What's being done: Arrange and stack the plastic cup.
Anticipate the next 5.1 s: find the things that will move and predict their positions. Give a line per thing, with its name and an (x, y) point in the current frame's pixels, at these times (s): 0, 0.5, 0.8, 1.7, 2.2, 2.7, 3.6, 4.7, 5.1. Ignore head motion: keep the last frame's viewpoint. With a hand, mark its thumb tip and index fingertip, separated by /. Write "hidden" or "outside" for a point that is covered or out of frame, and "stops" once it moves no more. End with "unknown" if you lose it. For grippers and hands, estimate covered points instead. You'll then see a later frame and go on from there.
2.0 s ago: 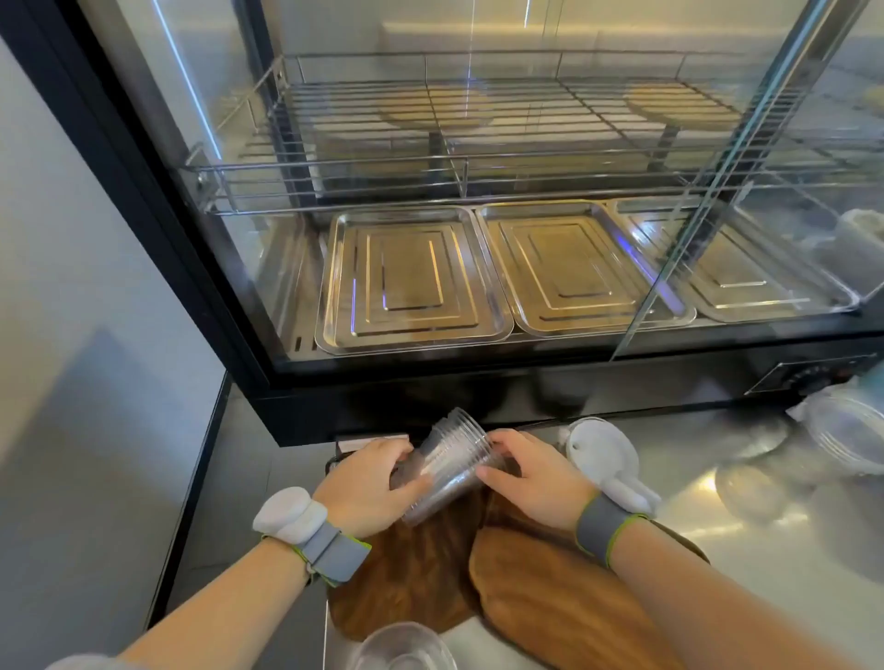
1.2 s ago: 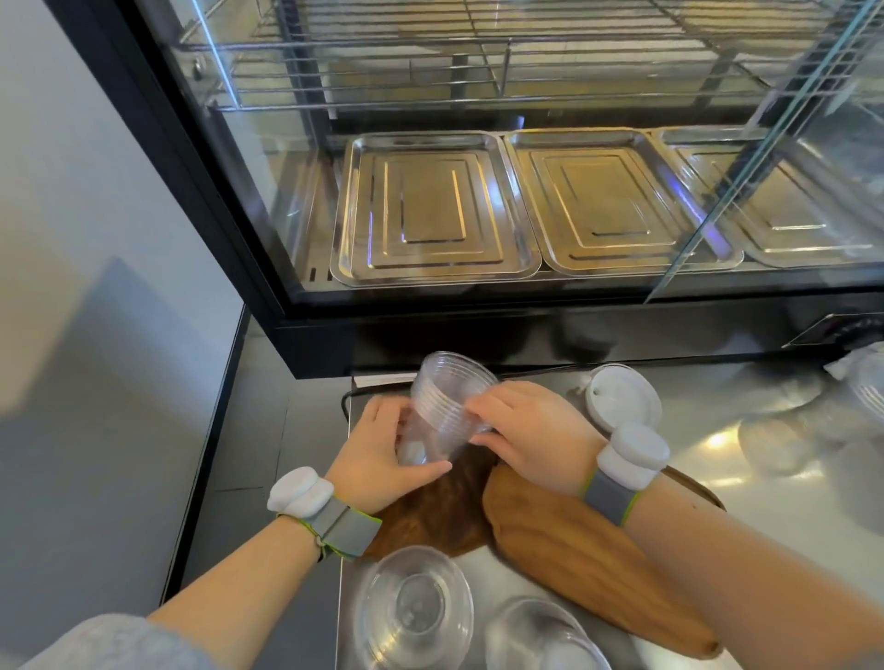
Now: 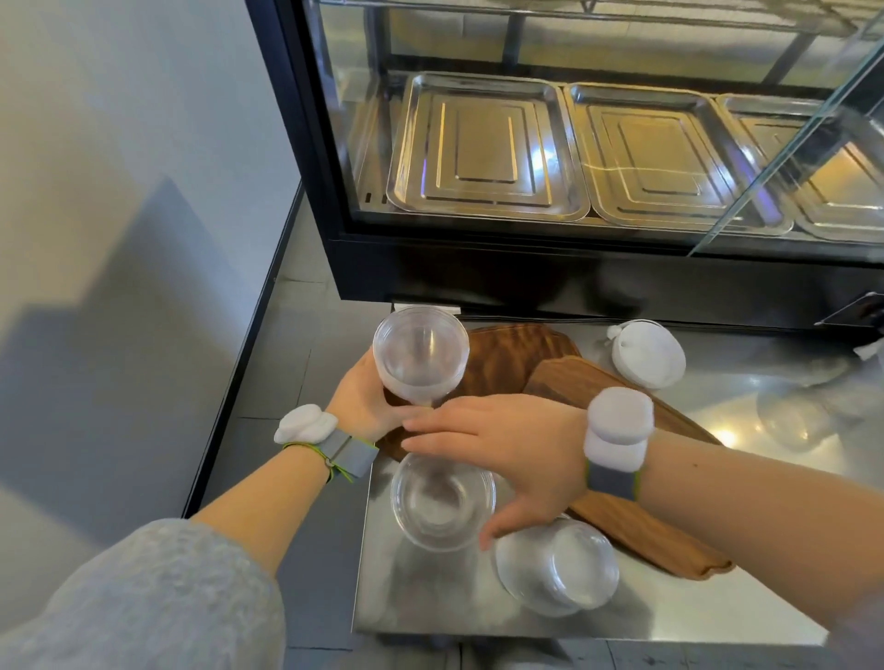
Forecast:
stack of clear plastic cups: (420, 358) (416, 361) (415, 365) (405, 390) (416, 391) (438, 384) stops
stack of clear plastic cups: (442, 500) (443, 500) (461, 479) (440, 335) (426, 356) hidden hidden hidden hidden
stack of clear plastic cups: (558, 566) (558, 566) (558, 566) (558, 566) (558, 566) (558, 566) (545, 553) (641, 491) (539, 335)
left hand: (437, 405)/(417, 360) (431, 412)/(410, 369) (436, 412)/(411, 361) (441, 421)/(410, 355) (443, 424)/(413, 364) (440, 465)/(440, 460) (530, 494)/(527, 510) (721, 435)/(698, 387) (577, 331)/(636, 267)
right hand: (472, 533)/(408, 429) (466, 535)/(395, 441) (479, 526)/(407, 419) (430, 394)/(429, 266) (414, 405)/(444, 281) (541, 509)/(527, 467) (584, 494)/(566, 513) (688, 359)/(634, 377) (617, 226)/(557, 254)

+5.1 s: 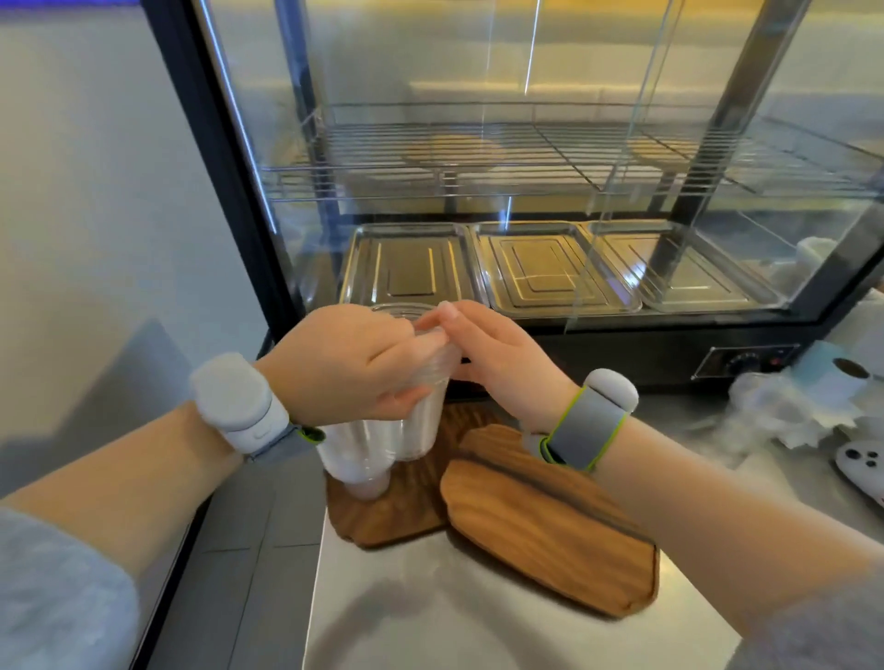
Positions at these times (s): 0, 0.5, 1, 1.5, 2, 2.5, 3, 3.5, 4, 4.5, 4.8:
stack of clear plastic cups: (356, 459) (356, 459) (358, 431) (356, 421) (388, 407) (576, 348) (775, 332) (821, 359) (787, 365) (785, 359) (781, 354)
stack of clear plastic cups: (412, 387) (347, 382) (347, 398) hidden hidden hidden hidden hidden hidden hidden hidden
left hand: (423, 376)/(444, 333) (373, 422)/(386, 385) (369, 444)/(382, 421) (330, 393)/(343, 376) (357, 376)/(379, 381) (544, 314)/(554, 319) (737, 299)/(724, 306) (804, 318)/(807, 338) (774, 328)/(781, 347) (749, 318)/(763, 327) (720, 332)/(715, 326)
right hand: (438, 311)/(415, 333) (379, 366)/(385, 334) (379, 406)/(385, 376) (381, 410)/(392, 375) (417, 384)/(417, 357) (614, 331)/(595, 304) (842, 310)/(810, 286) (879, 334)/(848, 315) (830, 346)/(808, 329) (826, 327)/(828, 310) (776, 337)/(779, 303)

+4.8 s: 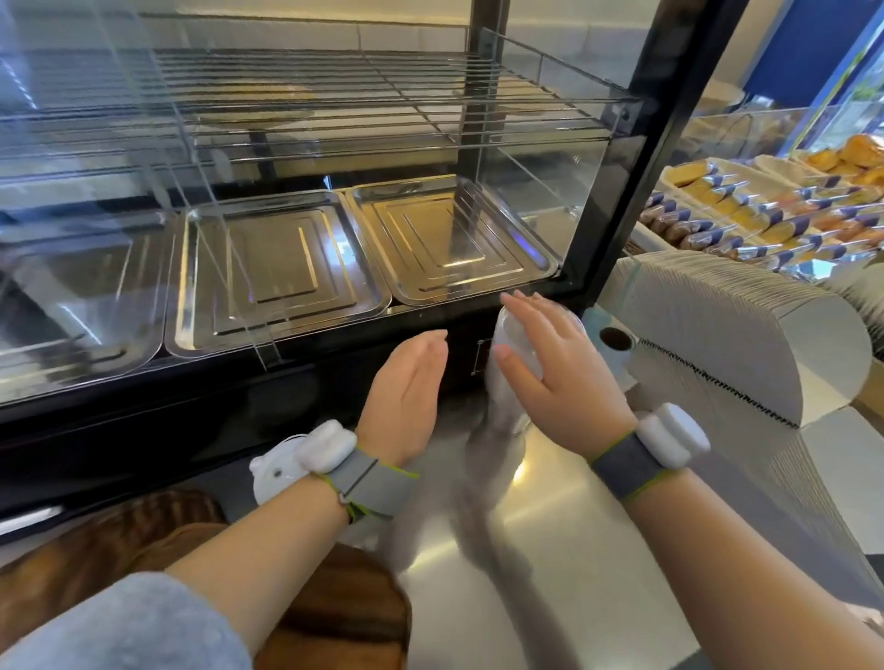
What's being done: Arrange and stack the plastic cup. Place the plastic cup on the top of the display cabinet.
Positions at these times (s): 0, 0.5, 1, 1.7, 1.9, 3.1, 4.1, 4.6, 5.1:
stack of white cup lids: (280, 467) (280, 467) (306, 475) (266, 454) (205, 427) hidden hidden hidden hidden
left hand: (435, 348)/(443, 332) (276, 460)/(270, 434) (283, 467)/(258, 444) (224, 436)/(225, 404) (149, 402)/(151, 359) unknown
right hand: (494, 348)/(500, 295) (333, 454)/(336, 403) (320, 463)/(327, 432) (280, 429)/(274, 412) (219, 401)/(216, 369) unknown

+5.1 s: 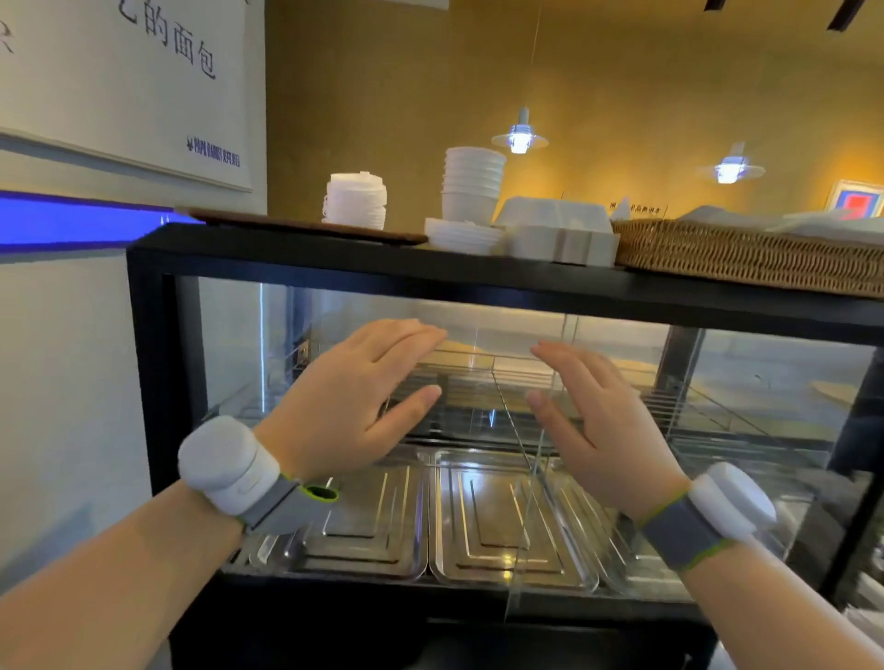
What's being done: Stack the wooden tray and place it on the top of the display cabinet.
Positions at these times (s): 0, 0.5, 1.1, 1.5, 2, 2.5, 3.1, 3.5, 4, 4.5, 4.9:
left hand: (436, 387)/(443, 332) (414, 584)/(420, 527) outside outside outside outside outside outside outside outside outside
right hand: (531, 391)/(532, 345) (521, 606)/(517, 550) outside outside outside outside outside outside outside outside outside

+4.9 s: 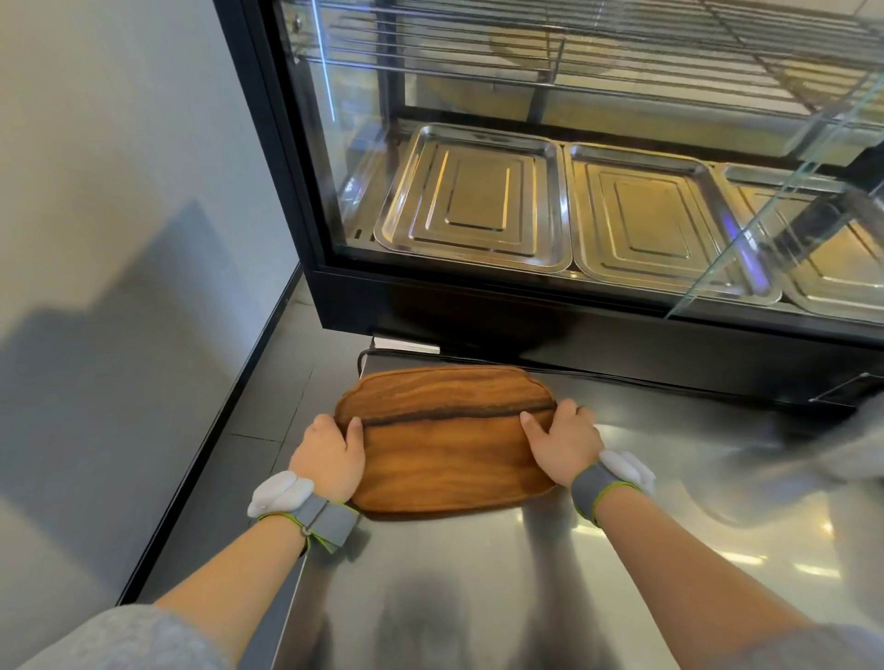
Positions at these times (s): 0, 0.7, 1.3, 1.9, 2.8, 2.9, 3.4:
wooden tray with dark stripe: (449, 441) (467, 411) hidden hidden hidden hidden hidden
left hand: (354, 415)/(334, 434) (313, 356)/(302, 377) (170, 21)/(180, 89) unknown
right hand: (524, 411)/(554, 419) (563, 350)/(596, 334) (798, 47)/(831, 39) unknown

